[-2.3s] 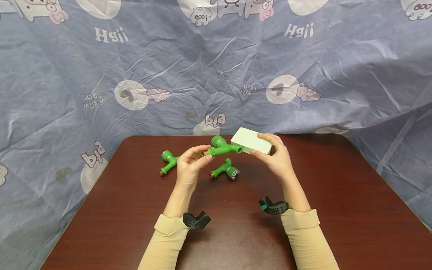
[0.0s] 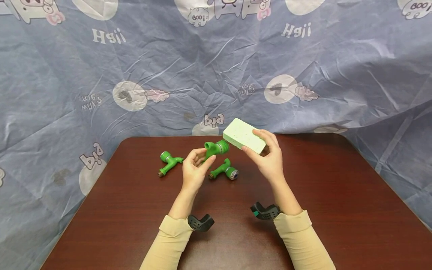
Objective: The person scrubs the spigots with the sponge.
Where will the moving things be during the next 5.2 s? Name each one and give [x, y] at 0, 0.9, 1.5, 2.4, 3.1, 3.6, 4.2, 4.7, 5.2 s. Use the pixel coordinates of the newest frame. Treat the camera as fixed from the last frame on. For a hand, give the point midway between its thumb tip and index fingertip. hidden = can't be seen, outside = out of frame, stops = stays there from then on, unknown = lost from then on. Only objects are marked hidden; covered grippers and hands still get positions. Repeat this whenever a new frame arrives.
pale green sponge: [244, 137] [235, 141] [236, 141] [245, 142] stops
green plastic spigot: [215, 149] [214, 153] [214, 151] [210, 147] [204, 145] [199, 148] [192, 158] [191, 162] [190, 162]
left hand: [216, 153] [218, 155] [219, 155] [211, 149] [207, 148] [202, 149] [193, 157] [192, 161] [191, 164]

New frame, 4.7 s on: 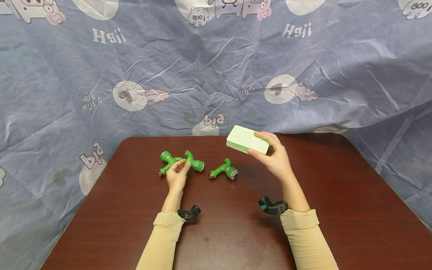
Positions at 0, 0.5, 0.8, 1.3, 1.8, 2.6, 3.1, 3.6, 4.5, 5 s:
pale green sponge: [248, 140] [246, 141] [246, 141] [247, 141] [247, 141] [249, 140] [247, 141] [234, 147] [240, 144] [250, 139]
green plastic spigot: [224, 169] [224, 169] [224, 169] [224, 169] [224, 169] [225, 169] [223, 157] [215, 156] [217, 149] [221, 145]
left hand: [192, 161] [191, 164] [190, 164] [197, 160] [214, 167] [219, 171] [217, 162] [220, 156] [216, 154] [213, 152]
right hand: [257, 143] [256, 143] [256, 143] [257, 143] [257, 143] [260, 142] [256, 143] [245, 149] [250, 146] [260, 142]

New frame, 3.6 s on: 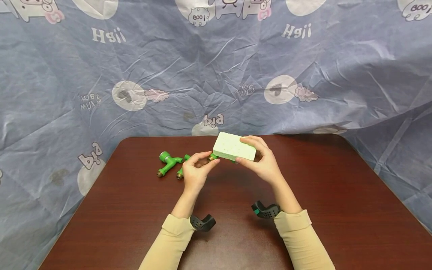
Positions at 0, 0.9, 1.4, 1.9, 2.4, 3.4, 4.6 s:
pale green sponge: [234, 147] [240, 144] [250, 139] [253, 140] [249, 144] [249, 143] [244, 139]
green plastic spigot: [215, 157] [217, 150] [221, 145] [217, 144] [218, 144] [221, 147] [225, 153]
left hand: [219, 157] [216, 154] [213, 153] [209, 151] [208, 150] [214, 155] [217, 156]
right hand: [244, 150] [250, 147] [260, 142] [261, 142] [258, 146] [258, 144] [257, 141]

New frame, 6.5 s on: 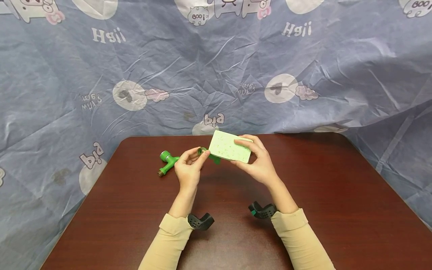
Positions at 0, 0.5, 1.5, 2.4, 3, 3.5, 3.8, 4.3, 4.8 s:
pale green sponge: [230, 147] [240, 144] [242, 141] [243, 139] [251, 137] [244, 137] [245, 136] [227, 145] [229, 144]
green plastic spigot: [214, 157] [211, 147] [216, 144] [220, 145] [218, 142] [218, 143] [217, 142] [207, 138] [209, 139]
right hand: [239, 152] [249, 148] [249, 143] [252, 141] [258, 138] [253, 140] [254, 139] [237, 149] [238, 149]

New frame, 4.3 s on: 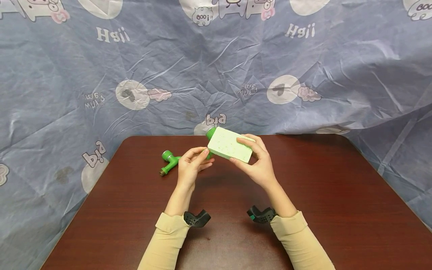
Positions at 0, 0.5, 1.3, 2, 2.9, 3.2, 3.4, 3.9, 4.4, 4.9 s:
pale green sponge: [230, 145] [233, 144] [234, 143] [254, 135] [246, 142] [247, 142] [248, 140] [250, 137] [237, 143] [244, 138]
green plastic spigot: [210, 138] [212, 139] [213, 140] [220, 143] [219, 143] [219, 143] [219, 143] [216, 142] [214, 149] [221, 147]
right hand: [240, 149] [241, 150] [243, 148] [260, 139] [254, 145] [255, 144] [256, 143] [258, 141] [246, 148] [251, 144]

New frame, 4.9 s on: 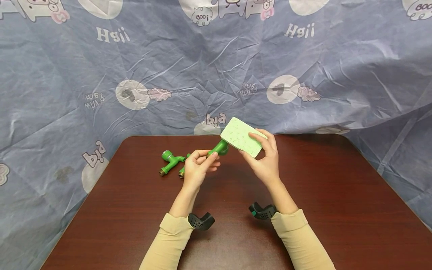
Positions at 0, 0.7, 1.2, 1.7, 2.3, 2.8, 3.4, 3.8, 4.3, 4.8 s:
pale green sponge: [243, 137] [245, 135] [255, 132] [241, 141] [233, 143] [228, 144] [234, 145] [238, 145] [248, 137] [255, 135]
green plastic spigot: [220, 147] [221, 146] [220, 143] [216, 140] [211, 140] [210, 153] [212, 151] [213, 152] [218, 142] [221, 142]
left hand: [219, 153] [218, 152] [216, 151] [213, 150] [215, 151] [218, 153] [219, 152] [220, 152] [213, 149] [210, 146]
right hand: [250, 143] [253, 141] [261, 137] [250, 144] [242, 147] [237, 150] [243, 151] [247, 150] [258, 143] [264, 139]

